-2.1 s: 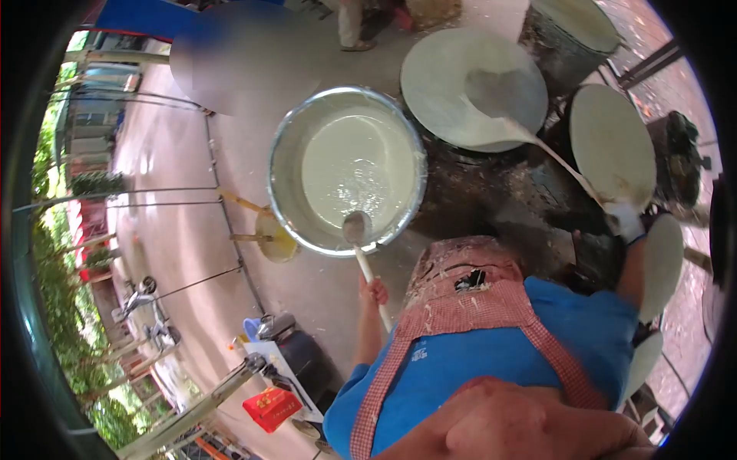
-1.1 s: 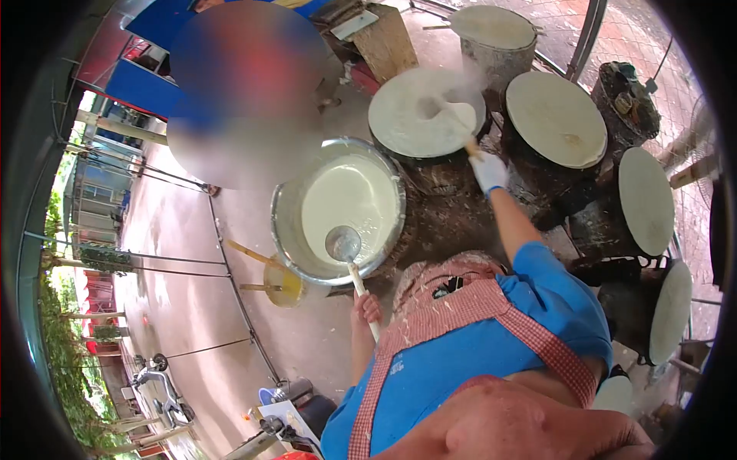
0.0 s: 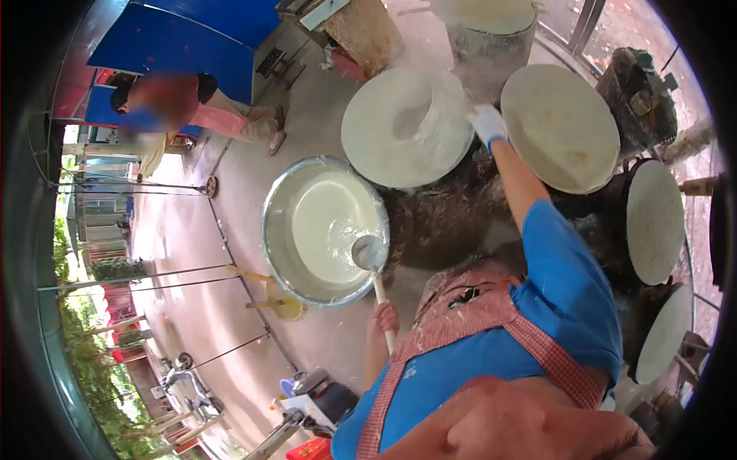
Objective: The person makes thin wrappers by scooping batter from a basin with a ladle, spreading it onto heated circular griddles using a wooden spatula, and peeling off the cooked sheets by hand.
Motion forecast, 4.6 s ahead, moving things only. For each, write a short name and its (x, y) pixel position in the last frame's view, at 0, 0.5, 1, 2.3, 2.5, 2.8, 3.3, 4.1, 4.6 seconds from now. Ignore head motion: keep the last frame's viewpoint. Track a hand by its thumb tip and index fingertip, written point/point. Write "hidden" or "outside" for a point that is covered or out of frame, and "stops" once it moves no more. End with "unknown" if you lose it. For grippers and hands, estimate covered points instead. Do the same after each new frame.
metal ladle with wooden handle: (378, 283) (355, 298) (350, 284) (383, 256) (421, 277) (445, 285) (430, 281) (426, 251) (414, 246)
long wooden spatula: (458, 94) (458, 136) (437, 118) (441, 210) (500, 201) (516, 183) (597, 33) hidden hidden
thin round wrapper: (560, 128) (560, 128) (560, 128) (560, 128) (560, 128) (560, 128) (581, 76) (583, 8) outside
left hand: (381, 304)/(379, 317) (359, 310)/(358, 319) (349, 296)/(353, 300) (378, 276)/(391, 287) (412, 288)/(425, 285) (437, 297)/(450, 287) (424, 294)/(435, 285) (423, 264)/(430, 252) (415, 260)/(422, 247)
right hand: (471, 118)/(474, 115) (475, 167)/(474, 167) (474, 144)/(478, 139) (494, 253)/(505, 237) (548, 231)/(555, 217) (570, 194)/(571, 180) (626, 83)/(631, 78) unknown

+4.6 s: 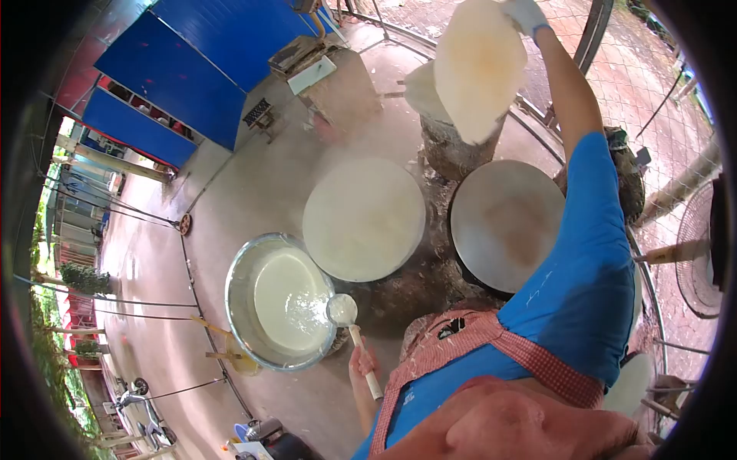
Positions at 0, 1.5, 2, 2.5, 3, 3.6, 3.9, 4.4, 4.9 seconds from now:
metal ladle with wooden handle: (355, 336) (292, 341) (262, 349) (162, 353) (252, 364) (412, 345) (512, 263) (511, 205) (439, 257)
long wooden spatula: hidden (305, 311) (302, 337) (208, 309) (307, 355) (468, 375) (580, 326) (559, 256) (564, 248)
thin round wrapper: (479, 69) (459, 92) stops
left hand: (355, 348)/(362, 338) (299, 352)/(300, 346) (266, 349)/(265, 359) (183, 368)/(186, 366) (249, 366)/(250, 378) (403, 339)/(420, 346) (508, 283)/(506, 274) (501, 222)/(509, 197) (433, 272)/(440, 250)
right hand: (503, 16)/(510, 21) (326, 298)/(332, 291) (332, 352)/(341, 341) (283, 347)/(289, 337) (346, 382)/(358, 373) (489, 414)/(494, 406) (564, 382)/(571, 375) (549, 300)/(551, 292) (549, 275)/(550, 271)

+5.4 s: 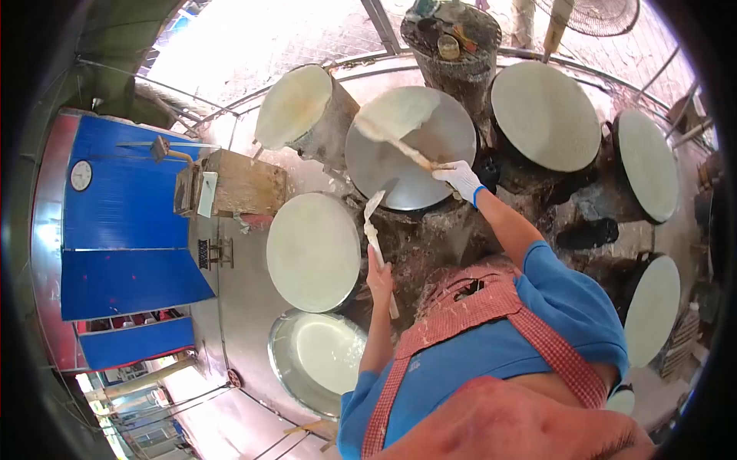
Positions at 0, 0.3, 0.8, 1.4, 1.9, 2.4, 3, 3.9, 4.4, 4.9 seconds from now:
metal ladle with wooden handle: (374, 243) (376, 239) (387, 282) (400, 301) (405, 316) (401, 331) (388, 349) (402, 343) (421, 316) (417, 311)
long wooden spatula: (403, 147) (408, 135) (425, 132) (393, 142) (410, 161) (434, 174) (450, 213) (470, 163) (463, 155) (450, 141)
left hand: (388, 266)/(370, 247) (396, 265)/(372, 249) (414, 299)/(390, 291) (423, 312)/(407, 308) (428, 326)/(414, 322) (421, 344)/(410, 338) (399, 366)/(396, 363) (413, 363)/(414, 374) (430, 335)/(428, 338) (431, 329)/(428, 336)
right hand: (444, 172)/(441, 170) (464, 145)/(459, 143) (464, 129)/(459, 133) (445, 128)/(440, 131) (459, 136)/(452, 138) (491, 141)/(495, 140) (480, 246)/(482, 237) (491, 198)/(491, 192) (487, 183)/(487, 178) (472, 161)/(471, 160)

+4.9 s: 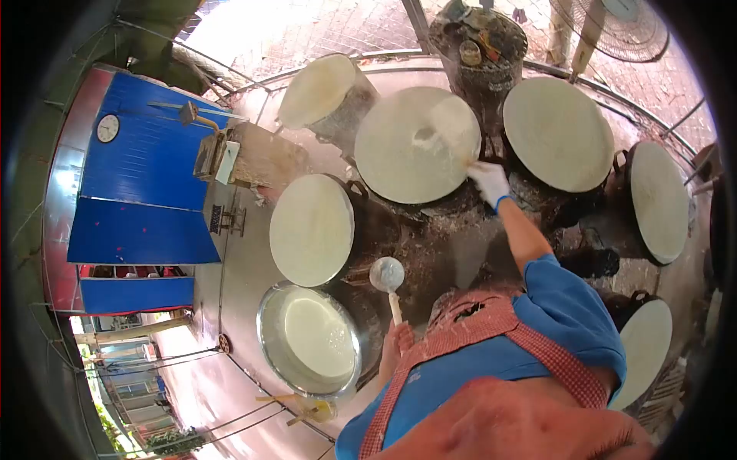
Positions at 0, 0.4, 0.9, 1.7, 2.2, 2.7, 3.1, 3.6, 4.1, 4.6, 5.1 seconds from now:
metal ladle with wooden handle: (394, 301) (371, 305) (362, 256) (397, 243) (499, 190) (527, 139) (516, 144) (489, 167) (499, 225) (552, 359) (567, 456)
long wooden spatula: (453, 144) (442, 170) (481, 142) (433, 203) (561, 184) (565, 165) (572, 172) (539, 159) (551, 246) (589, 430) outside
left hand: (404, 321)/(400, 327) (375, 315)/(372, 327) (367, 266)/(363, 279) (397, 250)/(395, 262) (500, 194)/(488, 207) (540, 150)/(531, 143) (528, 156)/(519, 150) (487, 176)/(489, 180) (482, 228)/(492, 238) (546, 352)/(541, 357) (559, 458)/(564, 453)
right hand: (471, 166)/(471, 165) (471, 203)/(471, 198) (496, 171)/(499, 168) (485, 253)/(489, 248) (571, 250)/(571, 241) (577, 213)/(581, 205) (576, 217)/(582, 212) (557, 229)/(559, 220) (549, 303)/(554, 293) (546, 442)/(541, 449) outside

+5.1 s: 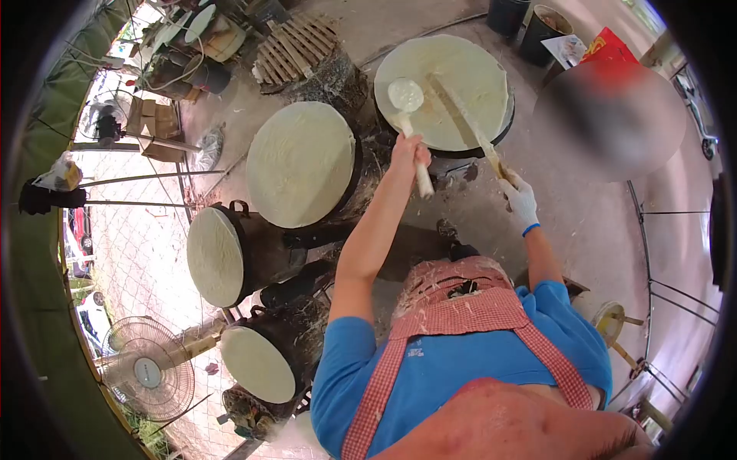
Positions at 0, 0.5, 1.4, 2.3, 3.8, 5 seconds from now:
metal ladle with wooden handle: (409, 129) (408, 127) (366, 266) (363, 352) (393, 266) (383, 330)
long wooden spatula: (472, 129) (456, 135) (457, 141) (301, 271) (447, 159) (244, 99)
thin round wrapper: (442, 92) (442, 92) (442, 92) (442, 92) (442, 92) (329, 69)
left hand: (420, 138)/(411, 138) (415, 133)/(414, 135) (366, 274)/(371, 270) (366, 354)/(369, 353) (392, 282)/(397, 289) (391, 330)/(393, 329)
right hand: (502, 181)/(503, 170) (493, 176)/(494, 170) (479, 178)/(478, 172) (352, 255)/(346, 247) (493, 201)/(496, 189) (269, 80)/(270, 74)

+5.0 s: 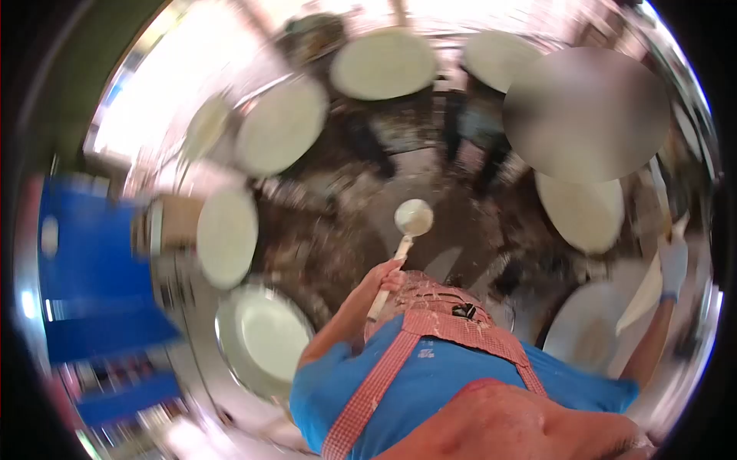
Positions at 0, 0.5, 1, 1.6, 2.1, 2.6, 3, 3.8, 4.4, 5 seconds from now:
metal ladle with wooden handle: (402, 250) (295, 292) (274, 292) (257, 267) (258, 289) (292, 361) (268, 370) (208, 385) (428, 361) (601, 360)
long wooden spatula: (662, 201) (381, 122) (178, 141) (232, 90) (211, 105) (250, 327) (266, 343) (237, 348) (467, 386) (559, 428)
thin round wrapper: (645, 290) (385, 125) (195, 143) (216, 131) (198, 147) (198, 147) (198, 147) (198, 147) (198, 147) hidden
left hand: (400, 259)/(400, 261) (301, 301)/(302, 301) (283, 302)/(286, 309) (262, 274)/(260, 264) (264, 295)/(262, 287) (297, 360)/(299, 359) (270, 372)/(274, 370) (209, 388)/(208, 379) (417, 359)/(422, 366) (582, 359)/(602, 357)
right hand: (666, 239)/(669, 239) (377, 43)/(388, 47) (158, 118)/(165, 117) (236, 115)/(238, 117) (226, 122)/(236, 115) (243, 304)/(242, 298) (273, 332)/(273, 320) (262, 345)/(265, 332) (467, 429)/(474, 422) (520, 445)/(528, 443)

